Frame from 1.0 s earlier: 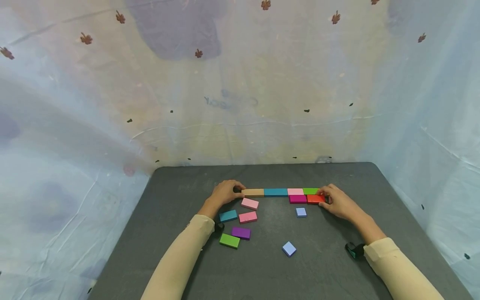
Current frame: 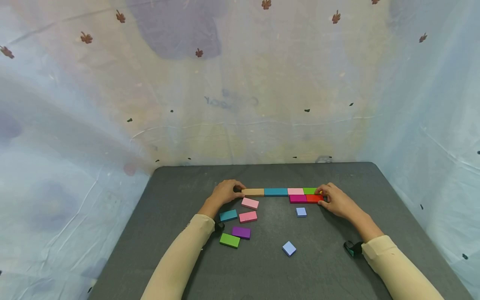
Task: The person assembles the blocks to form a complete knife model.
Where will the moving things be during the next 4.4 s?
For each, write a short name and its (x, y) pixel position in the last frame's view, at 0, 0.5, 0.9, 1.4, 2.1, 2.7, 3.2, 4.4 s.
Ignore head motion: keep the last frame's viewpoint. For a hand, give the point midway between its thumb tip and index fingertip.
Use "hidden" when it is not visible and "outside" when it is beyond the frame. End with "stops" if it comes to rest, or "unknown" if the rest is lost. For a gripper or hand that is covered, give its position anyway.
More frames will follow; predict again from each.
light pink rectangular block: (251, 203) (251, 203) (251, 203) (251, 203) (251, 203) (251, 203) (250, 203) (264, 202)
right hand: (314, 199) (314, 200) (307, 198) (287, 201) (265, 202) (252, 203) (249, 205) (263, 202)

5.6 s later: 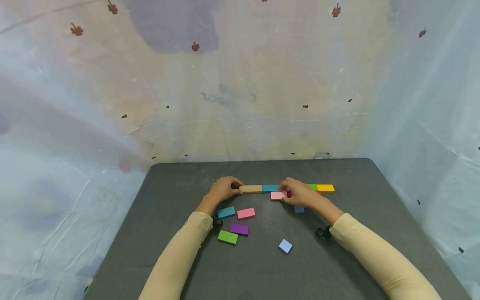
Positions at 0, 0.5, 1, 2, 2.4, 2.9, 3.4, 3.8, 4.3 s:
right hand: (278, 197) (278, 197) (278, 197) (279, 197) (276, 196) (257, 204) (248, 212) stops

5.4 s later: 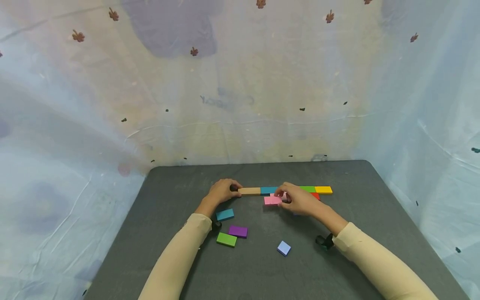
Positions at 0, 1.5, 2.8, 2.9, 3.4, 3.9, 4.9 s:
bright pink rectangular block: (273, 201) (297, 201) stops
right hand: (275, 202) (299, 203) (299, 205) (299, 205) (298, 205) (299, 206) (290, 203)

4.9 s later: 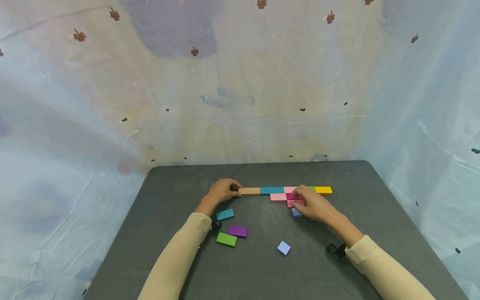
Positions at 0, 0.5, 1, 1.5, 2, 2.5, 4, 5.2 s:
purple rectangular block: (238, 232) (238, 232) (238, 232) (238, 232) (238, 231) (242, 229) (298, 209) (315, 204)
right hand: (290, 203) (269, 214) (249, 225) (241, 233) (240, 235) (244, 230) (302, 211) (318, 206)

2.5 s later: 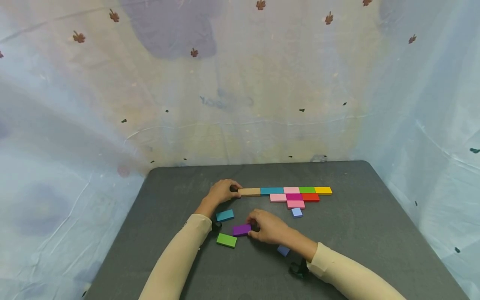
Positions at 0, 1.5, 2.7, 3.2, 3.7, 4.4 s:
purple rectangular block: (241, 230) (297, 209) (314, 204) stops
right hand: (244, 231) (302, 211) (317, 206) (316, 206) (316, 202) (292, 207)

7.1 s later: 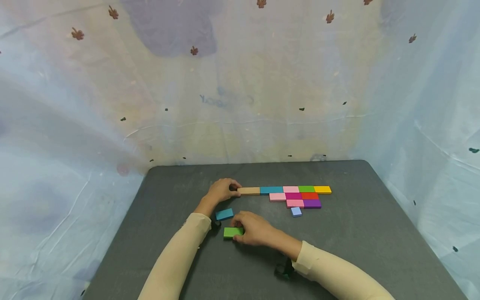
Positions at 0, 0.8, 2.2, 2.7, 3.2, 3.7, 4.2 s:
green rectangular block: (233, 232) (256, 212) (277, 203) stops
right hand: (229, 235) (252, 215) (275, 206) (276, 206) (276, 206) (276, 206) (264, 206)

